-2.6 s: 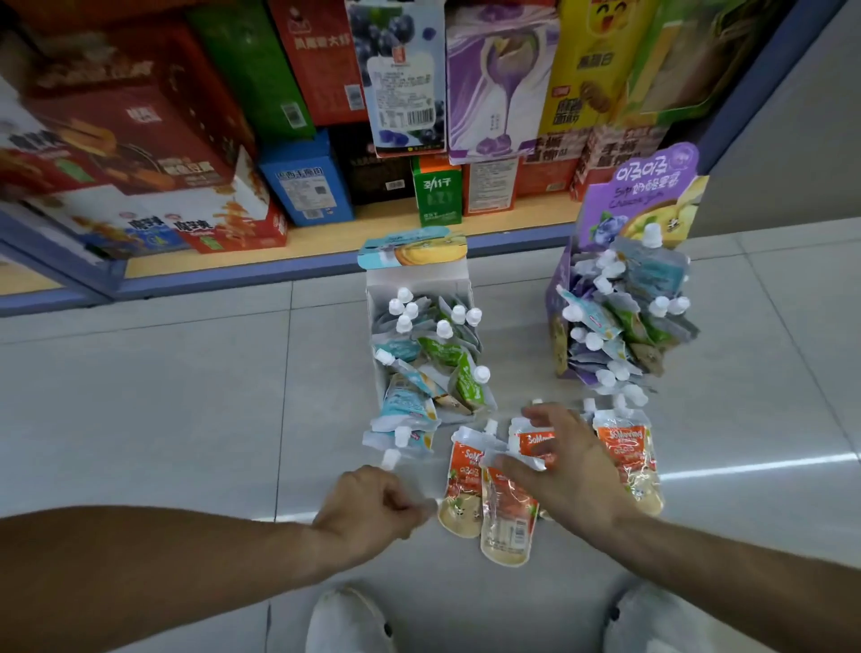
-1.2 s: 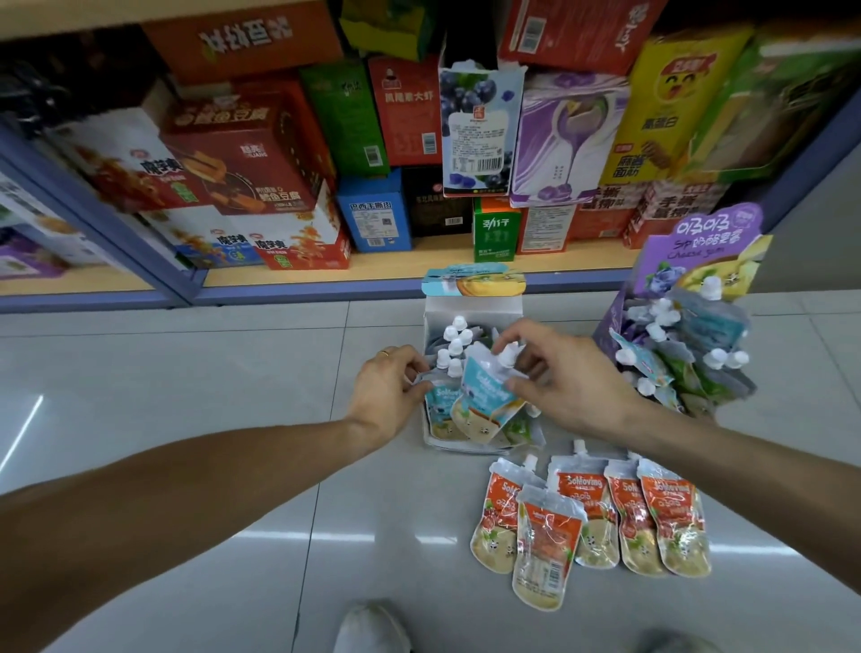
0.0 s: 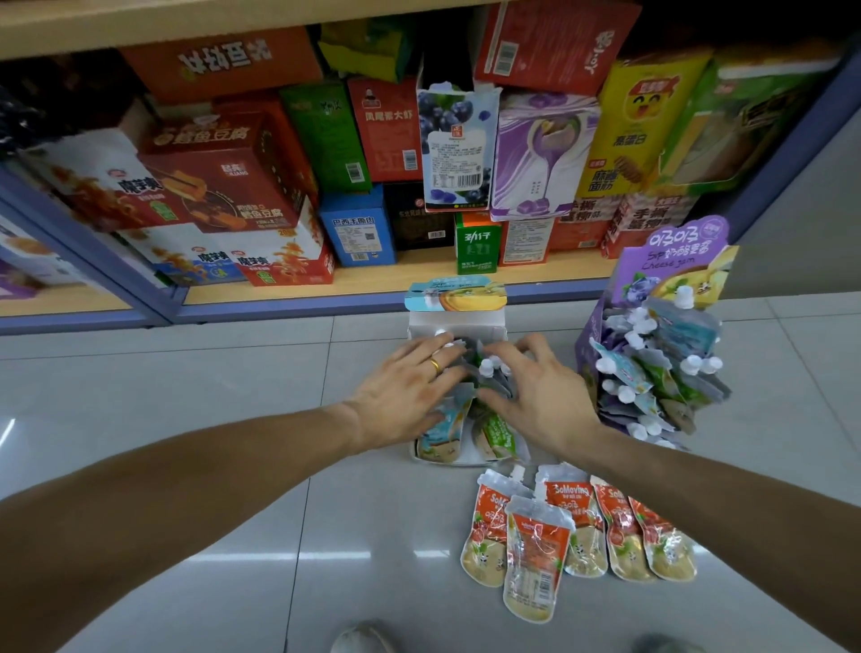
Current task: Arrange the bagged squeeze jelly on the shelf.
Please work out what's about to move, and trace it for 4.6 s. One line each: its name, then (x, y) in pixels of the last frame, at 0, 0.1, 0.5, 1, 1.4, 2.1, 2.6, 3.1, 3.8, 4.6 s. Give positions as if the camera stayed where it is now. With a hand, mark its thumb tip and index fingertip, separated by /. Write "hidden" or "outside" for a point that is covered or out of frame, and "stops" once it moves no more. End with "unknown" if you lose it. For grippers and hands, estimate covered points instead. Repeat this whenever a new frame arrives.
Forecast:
bunch of blue jelly pouches: (627, 374) (627, 374) (627, 374) (627, 374) (627, 374) (627, 338) (562, 352) (549, 331) (523, 325) (537, 373)
left hand: (442, 417)/(465, 365) (443, 415)/(452, 363) (457, 399)/(470, 368) (480, 367)/(482, 361) (492, 372)/(507, 351) (602, 370)/(595, 299) (582, 351)/(581, 334) (553, 329)/(558, 314) (537, 340)/(529, 331) (519, 358)/(538, 381)
right hand: (481, 386)/(488, 348) (484, 371)/(496, 361) (503, 380)/(518, 361) (515, 410)/(515, 398) (536, 405)/(565, 393) (639, 370)/(653, 368) (588, 321)/(589, 316) (596, 331)/(594, 327) (636, 281)/(603, 304) (567, 349)/(564, 340)

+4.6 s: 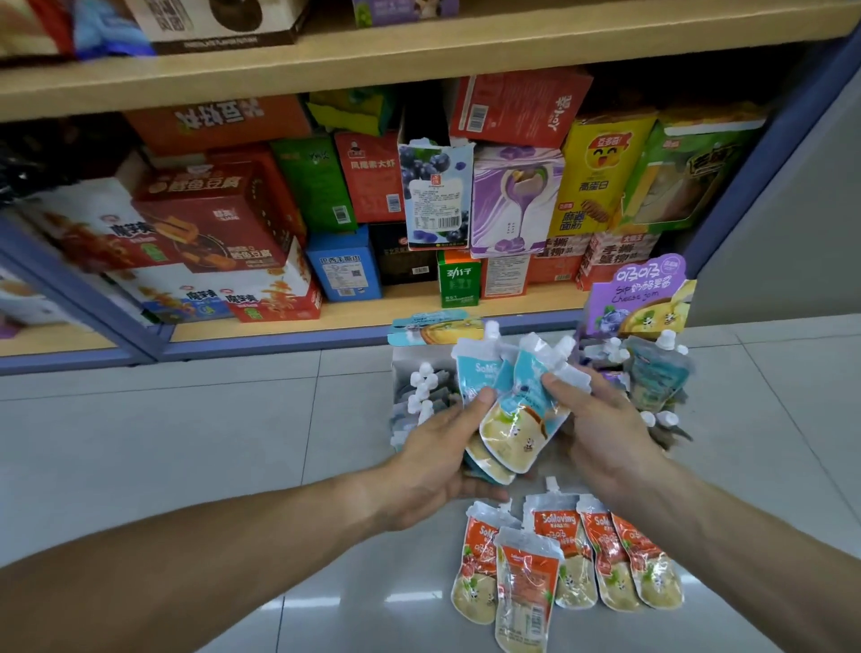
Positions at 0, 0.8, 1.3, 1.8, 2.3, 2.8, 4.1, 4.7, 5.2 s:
bunch of blue jelly pouches: (514, 404) (453, 456) (417, 450) (416, 443) (415, 452) (428, 458) (423, 451) stops
left hand: (496, 391)/(516, 412) (403, 509)/(413, 482) (416, 501)/(396, 498) (415, 468)/(386, 493) (387, 475)/(373, 483) (399, 383)/(388, 352) (406, 383)/(416, 374) (395, 373)/(400, 370) (394, 380)/(402, 364)
right hand: (541, 380)/(538, 371) (452, 474)/(459, 433) (427, 457)/(428, 430) (424, 463)/(429, 428) (417, 477)/(420, 448) (427, 485)/(447, 444) (442, 457)/(442, 402) (423, 460)/(451, 386) (424, 461)/(435, 387)

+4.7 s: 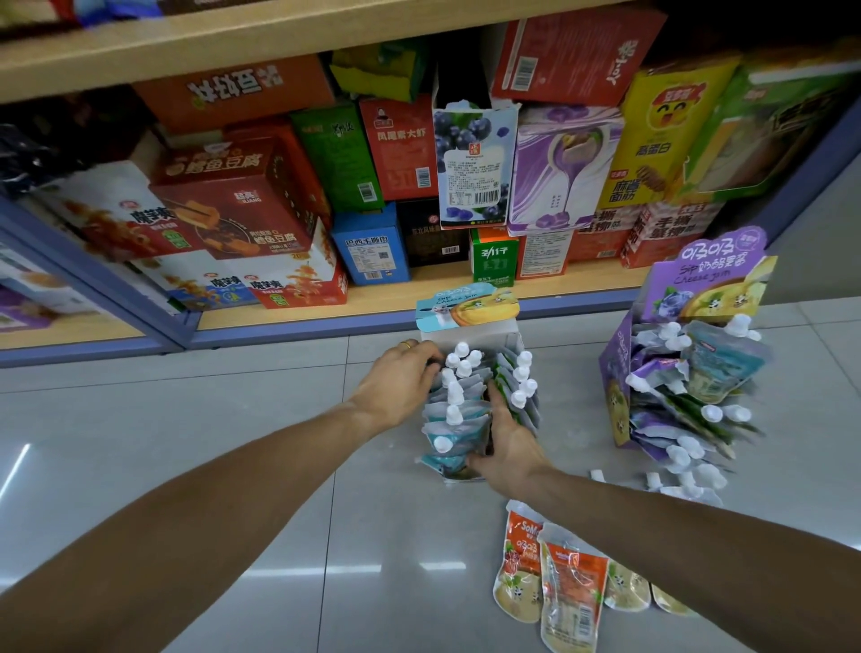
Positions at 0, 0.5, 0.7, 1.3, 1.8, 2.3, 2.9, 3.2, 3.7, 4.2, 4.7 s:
green jelly pouch: hidden hidden hidden hidden (691, 413) (682, 394) (622, 388) (555, 427) (522, 434) hidden hidden
bunch of green jelly pouches: (702, 416) (702, 416) (702, 416) (702, 416) (702, 416) (707, 416) (740, 360) (664, 384) (602, 444) (525, 439) (522, 438)
left hand: (433, 363)/(437, 359) (432, 371)/(440, 353) (419, 372)/(437, 355) (459, 429)/(451, 412) (562, 468)/(563, 431) (640, 382)/(661, 363) (622, 345)/(612, 321) (559, 404)/(561, 385) (531, 398)/(533, 385) (495, 405)/(498, 386) (486, 422)/(501, 393)
right hand: (463, 454)/(492, 375) (464, 455)/(474, 376) (470, 445)/(479, 399) (501, 462)/(515, 462) (618, 465)/(624, 440) (701, 431)/(702, 392) (762, 320)/(774, 309) (674, 334)/(703, 344) (606, 408)/(616, 393) (542, 423)/(531, 403) (553, 426)/(538, 414)

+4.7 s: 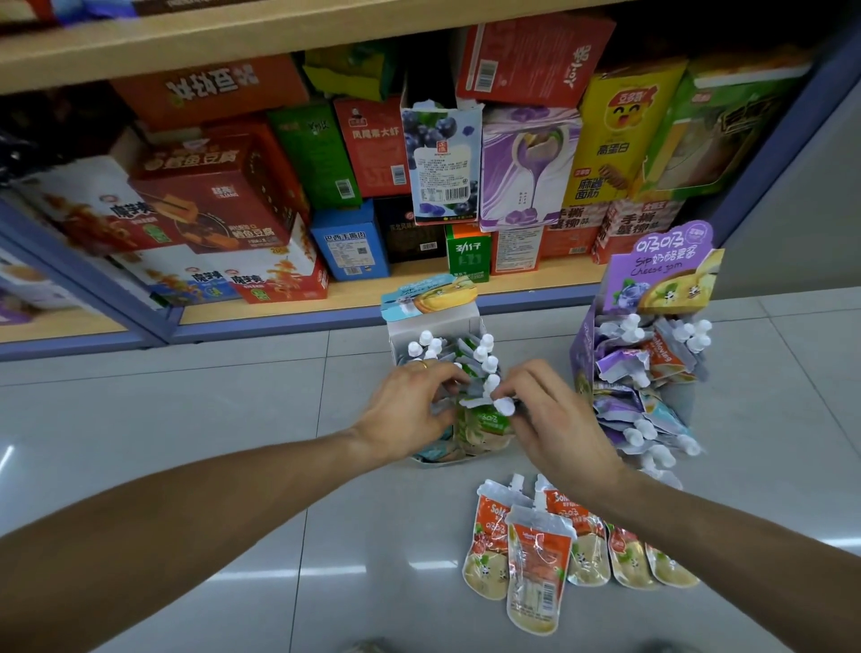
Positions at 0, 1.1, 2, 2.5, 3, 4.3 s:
left hand: (454, 406)/(468, 379) (457, 408)/(459, 404) (461, 418)/(472, 402) (461, 416)/(468, 383) (432, 402)/(436, 387) (648, 456)/(636, 397)
right hand: (515, 409)/(500, 397) (484, 506)/(471, 436) (517, 381)/(508, 368) (512, 392)/(505, 368) (501, 418)/(497, 394) (692, 460)/(674, 415)

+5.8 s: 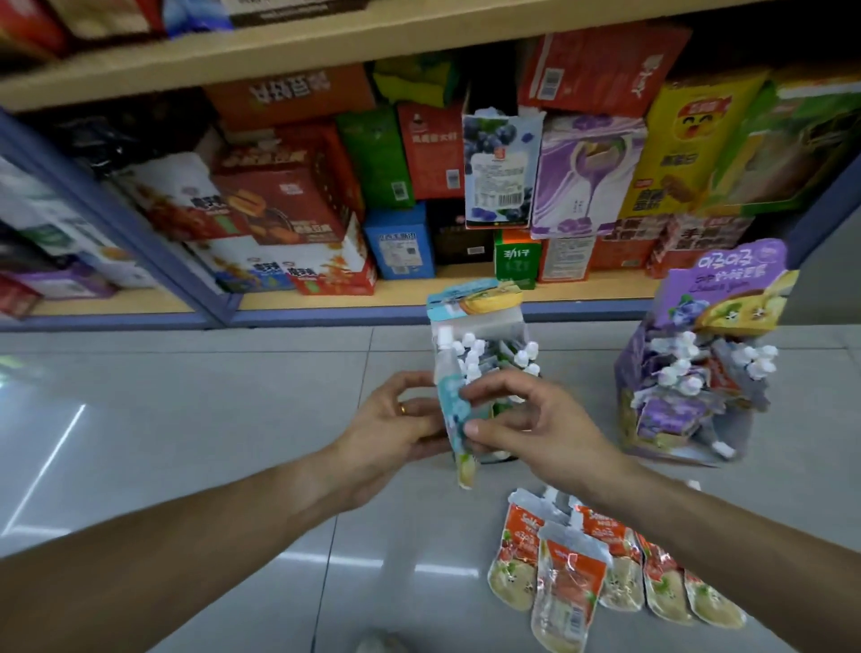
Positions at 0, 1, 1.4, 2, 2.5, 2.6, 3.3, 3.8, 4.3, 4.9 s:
blue jelly pouch: (455, 411) (438, 371) (459, 399) (478, 422) (478, 421) (475, 429) hidden hidden hidden hidden
bunch of purple jelly pouches: (670, 404) (670, 404) (670, 404) (670, 404) (670, 404) (670, 404) (672, 397) (683, 405) stops
left hand: (454, 426)/(451, 390) (441, 370)/(438, 353) (458, 399)/(458, 390) (475, 427)/(465, 419) (456, 438)/(464, 438) (444, 413)/(455, 409) (664, 414)/(647, 370) (656, 420)/(673, 409) (658, 424)/(674, 397) (659, 424)/(683, 408)
right hand: (467, 431)/(465, 396) (470, 458)/(468, 396) (482, 450)/(488, 381) (500, 452)/(505, 424) (474, 454)/(505, 439) (490, 448)/(514, 425) (704, 434)/(699, 420) (721, 440)/(725, 422) (743, 409)/(741, 410) (693, 400)/(681, 383)

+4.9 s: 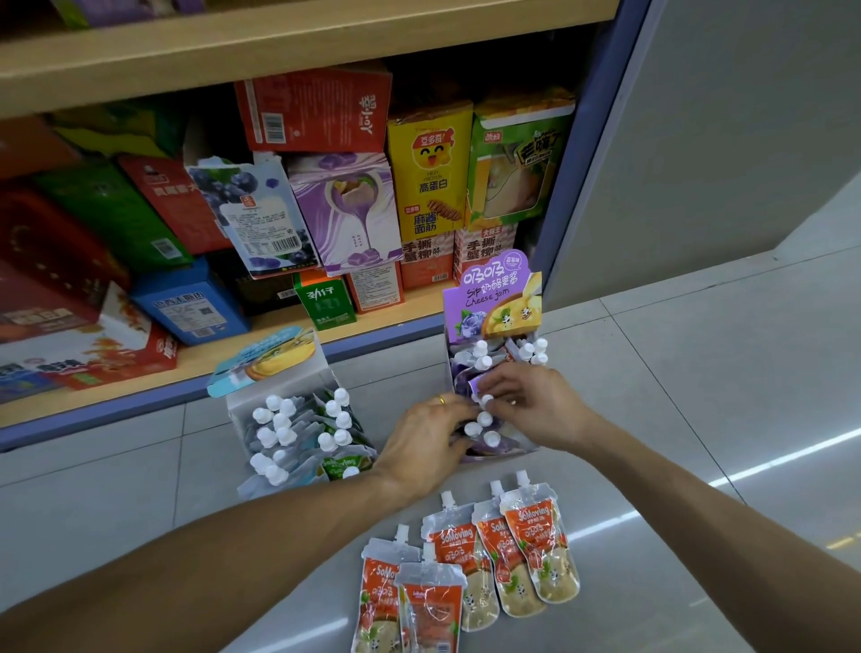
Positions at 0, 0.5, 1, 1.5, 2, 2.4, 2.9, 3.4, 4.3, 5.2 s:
bunch of orange jelly pouches: (527, 355) (527, 355) (527, 355) (527, 355) (527, 355) (527, 355) (529, 382) (531, 380) (522, 364) (522, 364)
left hand: (469, 436)/(487, 413) (466, 438)/(473, 407) (468, 429)/(484, 395) (460, 403)/(457, 405) (486, 420)/(477, 375) (475, 400)/(460, 367) (481, 403)/(494, 370) (487, 401)/(490, 369) (473, 421)/(464, 386) (487, 437)/(461, 368)
right hand: (490, 405)/(479, 391) (510, 393)/(487, 384) (490, 374)/(491, 363) (554, 395)/(538, 372) (488, 435)/(486, 411) (524, 368)/(561, 344) (534, 391)/(548, 357) (524, 392)/(552, 359) (492, 423)/(487, 393) (497, 421)/(506, 383)

